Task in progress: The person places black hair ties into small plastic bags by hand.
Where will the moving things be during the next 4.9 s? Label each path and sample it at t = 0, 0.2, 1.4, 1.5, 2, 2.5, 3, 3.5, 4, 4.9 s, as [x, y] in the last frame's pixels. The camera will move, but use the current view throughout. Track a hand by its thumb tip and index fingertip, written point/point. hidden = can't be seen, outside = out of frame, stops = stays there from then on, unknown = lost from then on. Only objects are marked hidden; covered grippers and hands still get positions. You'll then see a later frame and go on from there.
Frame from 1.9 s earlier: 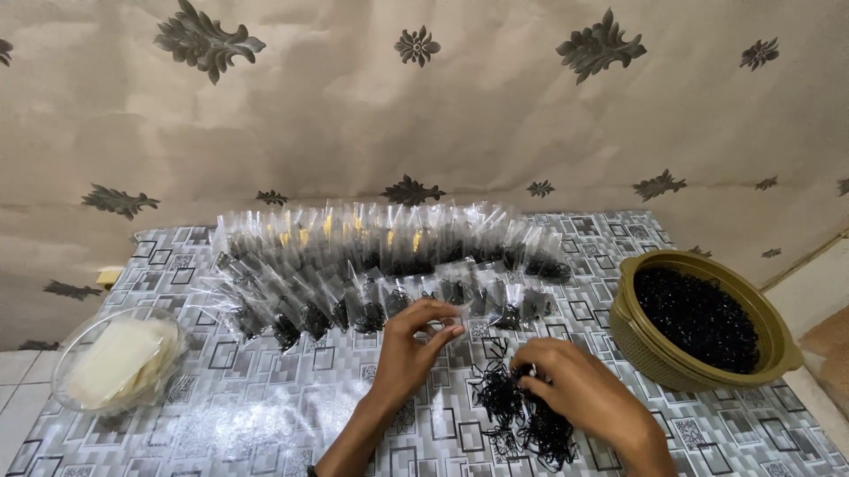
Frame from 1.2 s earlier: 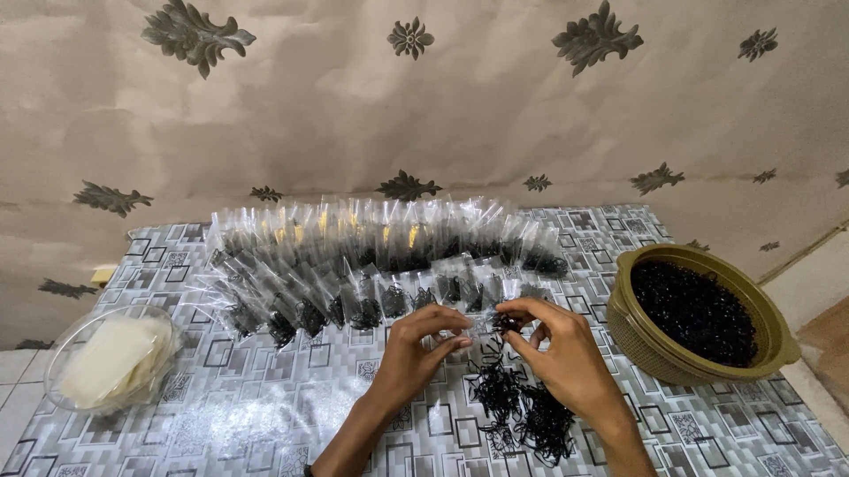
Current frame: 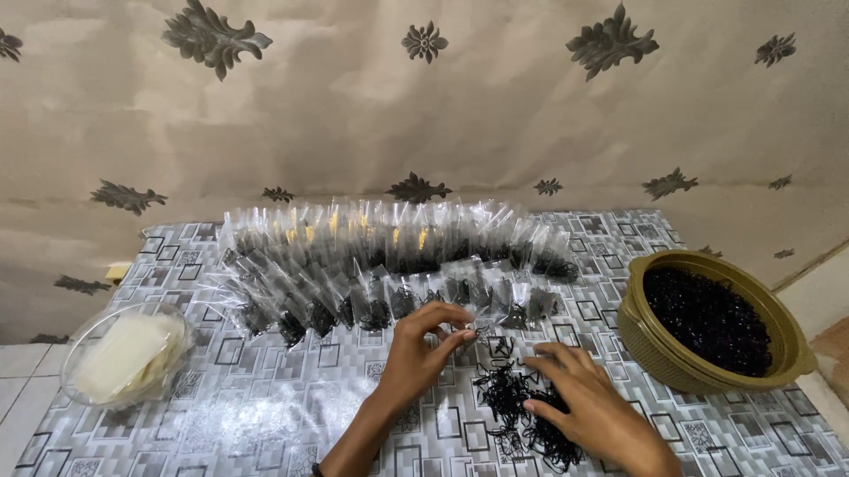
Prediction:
small clear plastic bag: [468, 330] [469, 330] [481, 341] [482, 341] [482, 342] [484, 341] [484, 337] [485, 330] [484, 318] [468, 317]
bunch of black hair ties: hidden [500, 375] [505, 343] [505, 342] [498, 340] hidden hidden hidden hidden hidden
left hand: [470, 339]/[474, 322] [469, 337]/[473, 324] [476, 350]/[481, 333] [475, 351]/[482, 334] [477, 353]/[483, 337] [474, 351]/[483, 338] [475, 333]/[491, 331] [471, 342]/[480, 319] [470, 337]/[474, 300] [463, 324]/[464, 294]
right hand: [526, 409]/[522, 359] [495, 394]/[487, 364] [514, 348]/[506, 335] [514, 349]/[508, 335] [509, 351]/[508, 337] [513, 352]/[505, 337] [505, 346]/[506, 334] [501, 340]/[505, 327] [517, 325]/[518, 312] [496, 387]/[487, 377]

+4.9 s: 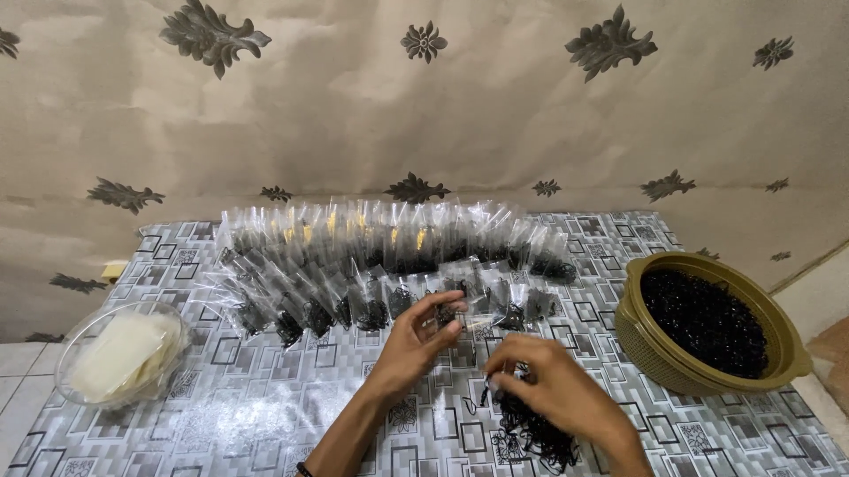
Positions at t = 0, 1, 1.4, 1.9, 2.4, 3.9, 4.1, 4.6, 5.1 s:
small clear plastic bag: [466, 318] [475, 331] [474, 328] [478, 329] [477, 328] [477, 326] [475, 322] [560, 267] [554, 266]
bunch of black hair ties: [487, 390] [501, 328] [486, 328] hidden hidden hidden hidden hidden hidden
left hand: [460, 325]/[461, 295] [473, 345]/[474, 305] [473, 347]/[474, 304] [472, 344]/[471, 300] [470, 342]/[474, 300] [461, 330]/[470, 316] [458, 327]/[462, 308] [504, 397]/[499, 348] [526, 448]/[526, 367]
right hand: [493, 388]/[484, 378] [518, 331]/[507, 325] [502, 351]/[503, 320] [510, 328]/[508, 328] [506, 323]/[476, 321] [505, 325]/[482, 305] [476, 343]/[498, 319] [580, 265]/[604, 242] [578, 270]/[586, 251]

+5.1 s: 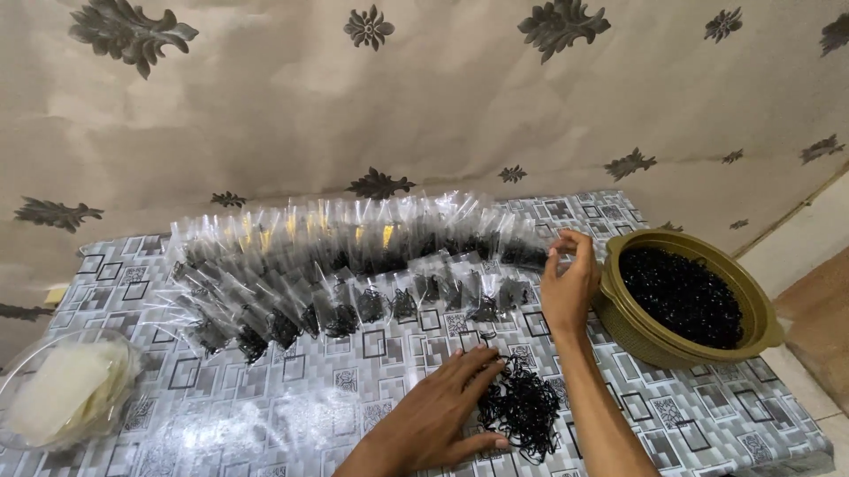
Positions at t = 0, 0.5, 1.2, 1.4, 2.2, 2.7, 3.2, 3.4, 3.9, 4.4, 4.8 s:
small clear plastic bag: [528, 253] [526, 250] [532, 260] [538, 272] [530, 288] stops
small clear plastic bag: hidden hidden hidden hidden hidden hidden hidden hidden [115, 376] [450, 317] [444, 322]
left hand: [511, 443]/[506, 358] [491, 397]/[488, 335] [471, 366]/[468, 318] [471, 367]/[473, 334] [486, 374]/[481, 331] [486, 369]/[483, 320] [103, 391]/[81, 368] [93, 405]/[57, 389] [144, 349]/[145, 332] [446, 319]/[450, 312] [427, 319]/[431, 306]
right hand: [552, 255]/[559, 235] [536, 262]/[553, 222] [550, 253]/[554, 235] [561, 267]/[563, 243] [539, 287]/[551, 259] [552, 273]/[552, 263] [554, 256]/[550, 249] [555, 257]/[549, 249] [541, 258]/[533, 253] [459, 314]/[455, 316] [461, 314]/[456, 304]

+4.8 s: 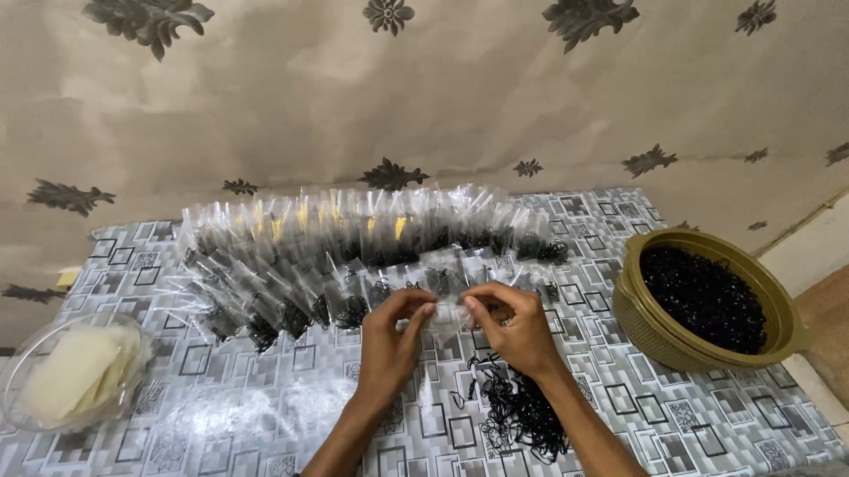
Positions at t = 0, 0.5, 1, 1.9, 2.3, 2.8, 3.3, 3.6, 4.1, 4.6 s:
left hand: [431, 312]/[436, 299] [440, 318]/[446, 289] [447, 317]/[449, 301] [440, 313]/[417, 271] [441, 320]/[423, 268] [443, 316]/[445, 284] [449, 317]/[456, 302] [440, 310]/[443, 302] [447, 311]/[451, 303] [454, 322]/[456, 314]
right hand: [466, 308]/[461, 298] [468, 304]/[464, 282] [462, 310]/[473, 321] [444, 334]/[436, 304] [443, 333]/[437, 286] [443, 340]/[428, 311] [447, 333]/[434, 323] [449, 331]/[444, 326] [522, 428]/[508, 337] [519, 398]/[508, 373]

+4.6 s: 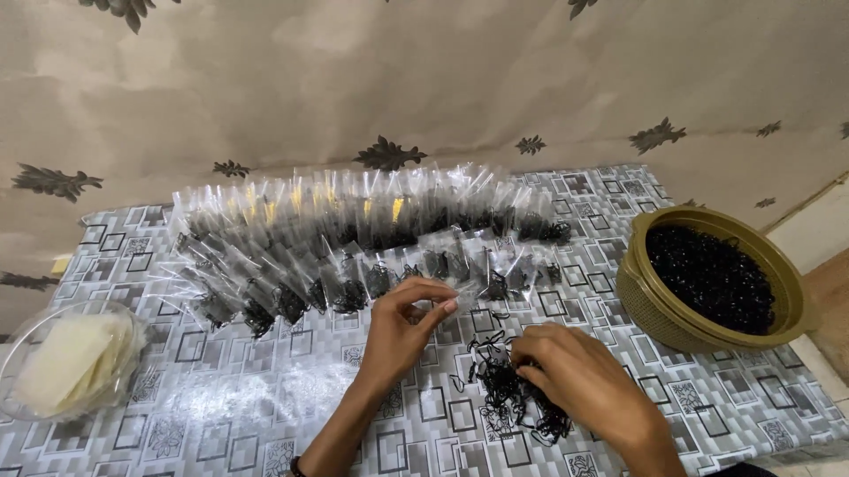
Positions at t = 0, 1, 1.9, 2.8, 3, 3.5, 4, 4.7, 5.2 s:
small clear plastic bag: [458, 295] [474, 318] [475, 328] [475, 319] [468, 311] [467, 313] [463, 307] [429, 279] [464, 305]
bunch of black hair ties: [512, 360] [494, 322] hidden hidden hidden hidden hidden hidden hidden
left hand: [454, 307]/[456, 298] [465, 329]/[473, 315] [470, 349]/[475, 320] [467, 327]/[477, 315] [462, 317]/[474, 312] [460, 322]/[465, 311] [454, 317]/[458, 307] [423, 284]/[437, 272] [457, 316]/[467, 297]
right hand: [521, 383]/[509, 358] [505, 326]/[504, 296] [488, 350]/[483, 311] [495, 328]/[493, 279] [493, 339]/[485, 281] [488, 338]/[481, 294] [491, 334]/[489, 289] [462, 402]/[453, 372] [478, 332]/[474, 310]

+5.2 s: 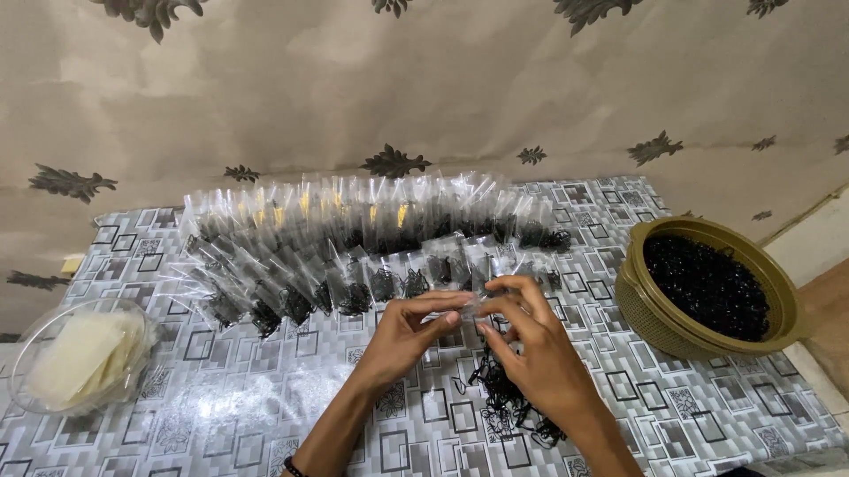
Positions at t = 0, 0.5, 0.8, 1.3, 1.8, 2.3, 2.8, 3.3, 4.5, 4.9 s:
small clear plastic bag: [468, 309] [469, 311] [470, 314] [468, 316] [466, 318] [469, 321] [470, 316] [454, 296] [477, 324] [478, 324]
bunch of black hair ties: hidden hidden hidden hidden hidden hidden hidden [519, 365] [504, 329] [498, 331]
left hand: [462, 320]/[472, 301] [464, 323]/[474, 306] [465, 328]/[480, 311] [461, 324]/[473, 322] [462, 322]/[473, 317] [468, 330]/[476, 315] [462, 318]/[469, 311] [447, 301]/[454, 294] [467, 333]/[476, 321] [470, 330]/[478, 320]
right hand: [482, 336]/[478, 314] [489, 322]/[490, 302] [494, 319]/[494, 303] [496, 338]/[485, 316] [478, 343]/[470, 328] [468, 347]/[453, 343] [486, 343]/[463, 324] [533, 421]/[507, 351] [511, 343]/[506, 317] [509, 336]/[511, 316]

